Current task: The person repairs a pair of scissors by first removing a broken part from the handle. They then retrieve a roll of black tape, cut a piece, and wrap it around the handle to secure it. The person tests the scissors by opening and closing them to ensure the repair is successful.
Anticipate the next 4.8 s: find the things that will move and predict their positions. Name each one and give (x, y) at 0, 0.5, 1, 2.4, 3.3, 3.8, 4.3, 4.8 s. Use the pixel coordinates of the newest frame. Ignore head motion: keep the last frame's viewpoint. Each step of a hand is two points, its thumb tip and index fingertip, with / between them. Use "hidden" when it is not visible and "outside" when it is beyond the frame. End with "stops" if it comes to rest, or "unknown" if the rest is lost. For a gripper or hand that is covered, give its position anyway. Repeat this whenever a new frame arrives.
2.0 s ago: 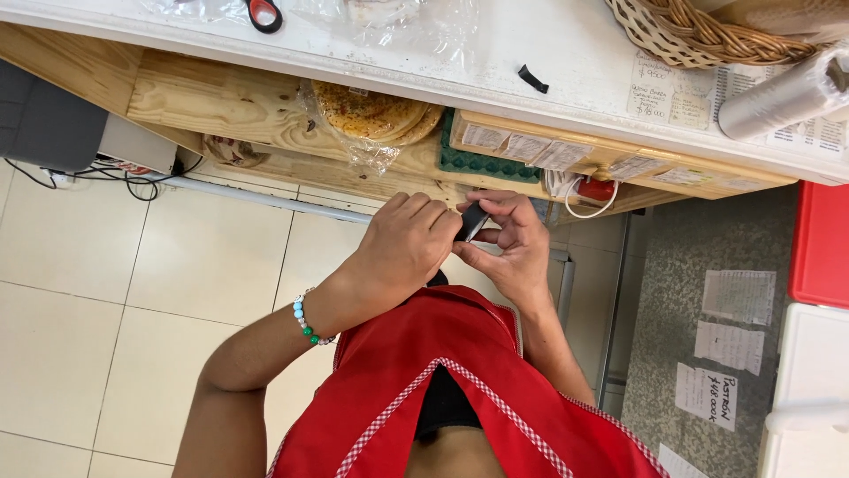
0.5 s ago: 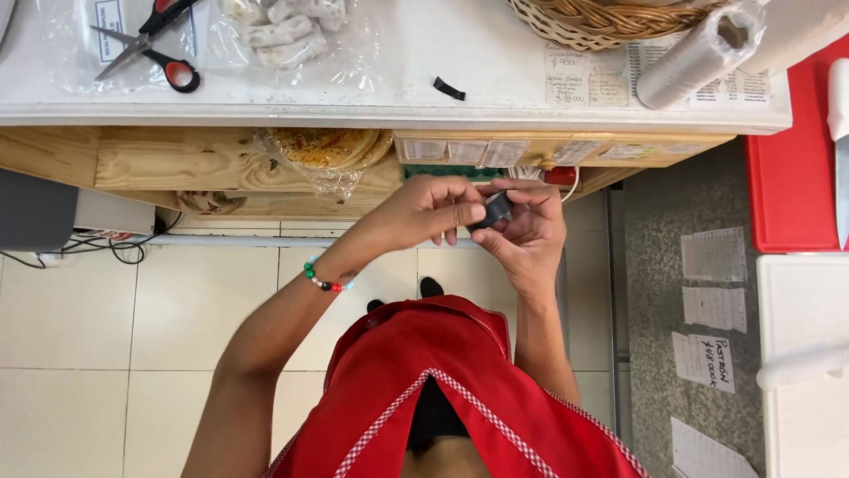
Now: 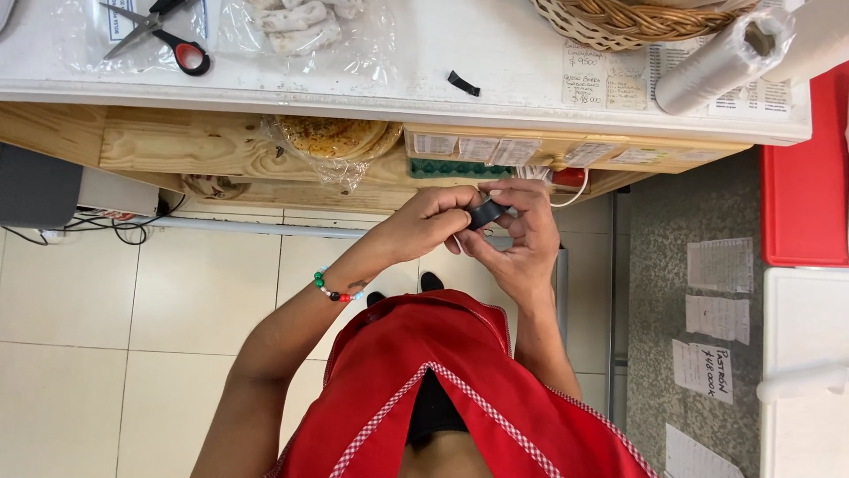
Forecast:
roll of black tape: (484, 214) (482, 220) (465, 232) (438, 232) (434, 238) (430, 234) (414, 232) (408, 214)
left hand: (468, 218)/(487, 224) (461, 228)/(477, 236) (446, 239)/(463, 247) (410, 232)/(427, 222) (398, 269)/(406, 257) (395, 305)/(403, 293) (390, 323)/(394, 312) (372, 293)/(337, 257)
right hand: (461, 228)/(498, 198) (458, 235)/(490, 201) (448, 245)/(470, 212) (435, 245)/(453, 203) (427, 256)/(443, 211) (444, 226)/(436, 208) (428, 212)/(406, 210) (425, 199)/(424, 179)

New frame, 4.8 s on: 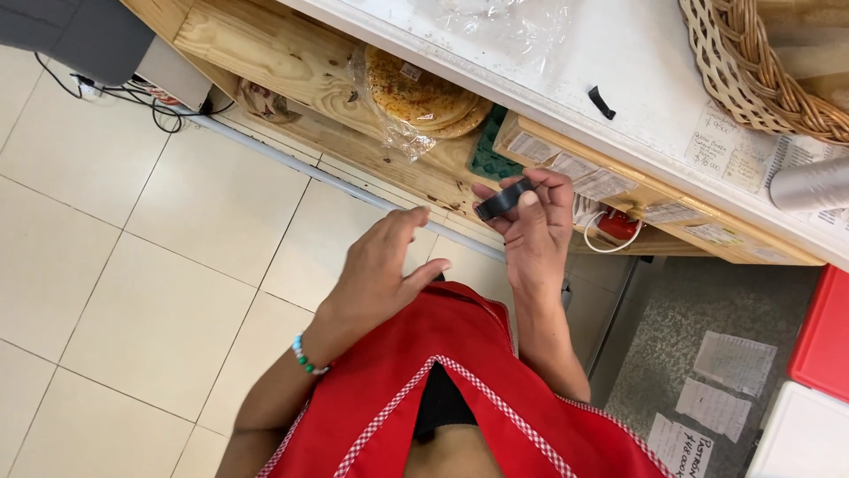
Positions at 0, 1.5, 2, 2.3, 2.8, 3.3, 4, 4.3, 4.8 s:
roll of black tape: (504, 200) (500, 256) (511, 245) (529, 234) (559, 291) hidden hidden hidden hidden
thin twisted scrap of black tape: hidden (467, 251) (482, 262) (493, 255) (512, 289) (503, 258) (490, 215) (484, 196) (668, 80)
left hand: (446, 263)/(427, 215) (484, 265)/(442, 271) (477, 285)/(434, 279) (481, 274)/(434, 275) (471, 263)/(473, 264) (525, 377)/(491, 351) (381, 311)/(367, 316) (445, 197)/(473, 183) (615, 74)/(590, 63)
right hand: (530, 193)/(533, 174) (494, 274)/(501, 278) (497, 275)/(519, 261) (501, 254)/(533, 251) (547, 301)/(551, 314) (541, 370)/(530, 344) (622, 390)/(610, 394) (749, 400)/(725, 397) (665, 464)/(649, 456)

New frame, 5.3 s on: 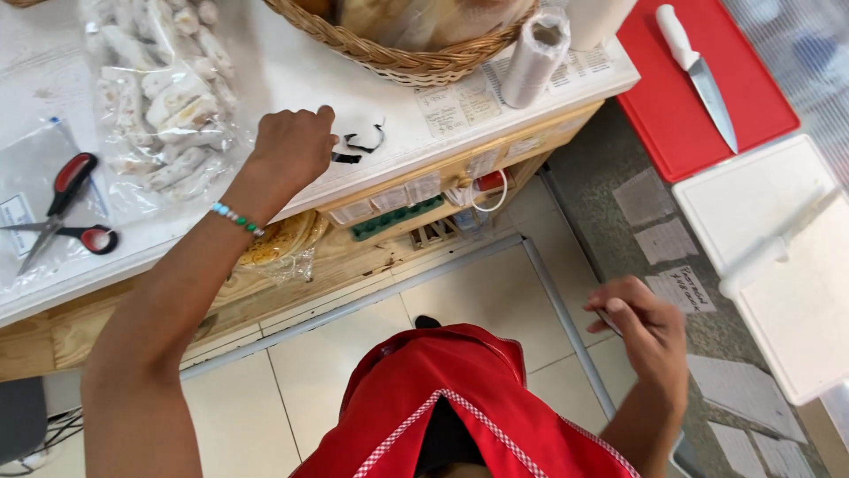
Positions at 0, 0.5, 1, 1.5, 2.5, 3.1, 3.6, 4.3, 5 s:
roll of black tape: (606, 319) (520, 311) (504, 338) (437, 392) (514, 281) (590, 219) (538, 321) hidden hidden
long strip of black tape: hidden hidden hidden hidden (412, 338) (384, 313) (375, 351) hidden hidden
left hand: (331, 133)/(319, 132) (520, 354)/(488, 291) (505, 340)/(480, 334) (419, 411)/(393, 395) (342, 375)/(299, 402) (223, 385)/(179, 413) (256, 350)/(241, 373) (447, 397)/(479, 364) (416, 458)/(367, 451)
right hand: (608, 299)/(591, 301) (502, 333)/(517, 288) (497, 388)/(544, 371) outside/(467, 448) (503, 317)/(520, 294) (562, 274)/(583, 238) (498, 370)/(485, 356) (431, 379)/(467, 398) outside

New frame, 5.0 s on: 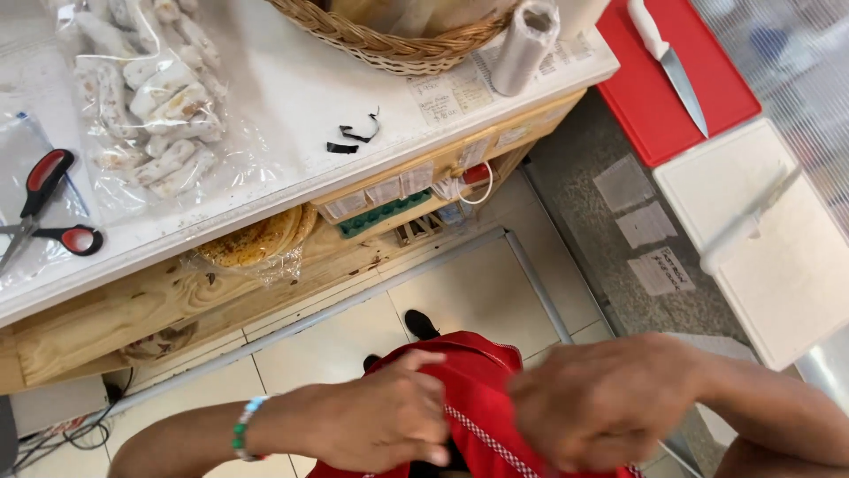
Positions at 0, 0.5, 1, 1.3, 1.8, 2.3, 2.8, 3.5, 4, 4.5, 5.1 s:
roll of black tape: hidden (497, 155) (376, 109) (388, 115) stops
black and red scissors: (34, 223) (34, 223) (34, 223) (34, 223) (55, 217) (97, 211) (30, 246) (22, 366) (50, 351) (55, 333) (40, 345)
long strip of black tape: hidden (246, 286) (217, 311) (145, 365) (107, 302) (61, 240) outside outside (3, 363) (24, 340) (0, 353)
left hand: (436, 444)/(385, 443) (243, 291)/(260, 271) (146, 357)/(214, 283) (107, 397)/(163, 330) (39, 216)/(28, 188) (73, 204)/(64, 179) outside outside (18, 384)/(21, 327) (25, 374)/(32, 313) outside
right hand: (599, 467)/(621, 452) (470, 167)/(471, 138) (337, 136)/(307, 108) (158, 364)/(147, 353) (116, 290)/(128, 290) (58, 230)/(66, 216) outside outside outside/(19, 364) (24, 341)/(29, 351) (47, 338)/(58, 357)

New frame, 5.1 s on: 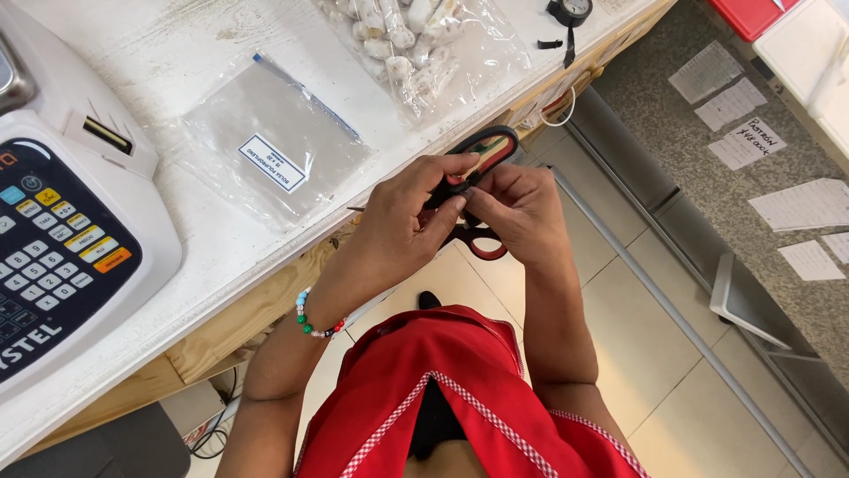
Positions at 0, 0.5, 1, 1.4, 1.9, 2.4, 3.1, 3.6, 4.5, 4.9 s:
black and red scissors: (454, 202) (449, 210) (427, 240) (423, 246) (406, 261) (411, 259) (420, 259) (425, 269) (426, 253) (443, 281)
long strip of black tape: (459, 197) (449, 212) (436, 227) (432, 247) (427, 270) (430, 244) (430, 241) (433, 250) (438, 236) (465, 269)
left hand: (461, 193)/(476, 158) (445, 188)/(463, 178) (447, 184)/(428, 186) (427, 209)/(432, 197) (414, 224)/(398, 225) (399, 205)/(395, 205) (404, 191)/(423, 197) (412, 185)/(433, 168) (418, 209)/(413, 194) (425, 282)/(421, 243)
right hand: (462, 193)/(472, 209) (449, 204)/(454, 221) (430, 234)/(441, 235) (427, 250)/(437, 250) (417, 277)/(423, 276) (433, 249)/(435, 247) (426, 244)/(421, 234) (428, 254)/(415, 245) (415, 245)/(423, 231) (435, 250)/(443, 245)

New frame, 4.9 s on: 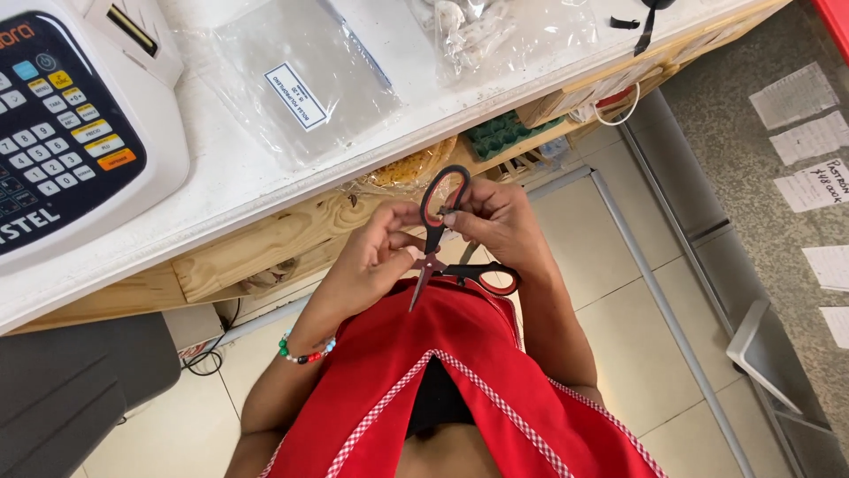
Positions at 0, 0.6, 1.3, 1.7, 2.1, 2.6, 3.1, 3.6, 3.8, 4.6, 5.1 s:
black and red scissors: (435, 255) (447, 252) (448, 229) (413, 218) (416, 212) (422, 219) (426, 227) (426, 210) (421, 202) stops
long strip of black tape: (464, 248) (471, 237) (463, 237) (444, 239) (431, 241) (451, 245) (451, 250) (453, 241) (448, 220) (445, 240) (435, 216)
left hand: (421, 253)/(426, 212) (377, 293)/(440, 226) (443, 236)/(446, 215) (414, 223)/(412, 205) (410, 239)/(416, 213) (419, 237)/(415, 240) (426, 242)/(420, 247) (429, 224)/(437, 223) (423, 217)/(431, 216) stops
right hand: (438, 221)/(447, 218) (468, 218)/(464, 209) (452, 237)/(457, 230) (434, 225)/(438, 237) (415, 213)/(421, 229) (428, 208)/(428, 209) (435, 209)/(438, 214) (449, 204)/(444, 199) (454, 229)/(472, 192) (442, 213)/(444, 187) (435, 205)/(456, 191)

